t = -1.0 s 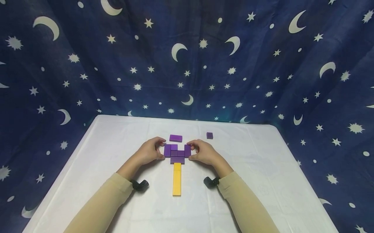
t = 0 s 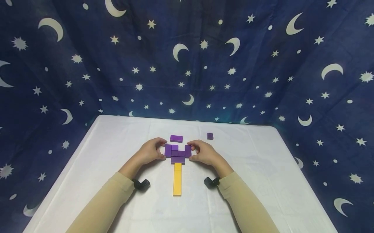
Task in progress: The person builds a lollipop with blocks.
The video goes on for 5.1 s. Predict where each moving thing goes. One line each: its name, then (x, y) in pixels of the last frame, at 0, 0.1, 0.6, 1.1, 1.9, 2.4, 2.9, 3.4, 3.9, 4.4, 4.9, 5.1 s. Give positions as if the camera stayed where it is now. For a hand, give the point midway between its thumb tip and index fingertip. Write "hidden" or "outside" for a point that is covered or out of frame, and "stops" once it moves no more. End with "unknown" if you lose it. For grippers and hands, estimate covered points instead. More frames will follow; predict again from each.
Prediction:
small dark purple square block: (210, 136) (210, 136) (210, 136) (210, 136) (210, 136) (210, 136) (210, 136) (207, 137) (199, 138) (191, 141) (186, 142) (184, 142)
right hand: (189, 152) (189, 152) (191, 151) (198, 146) (213, 140) (215, 136) (213, 136) (210, 138) (201, 139) (193, 142) (188, 143) (187, 143)

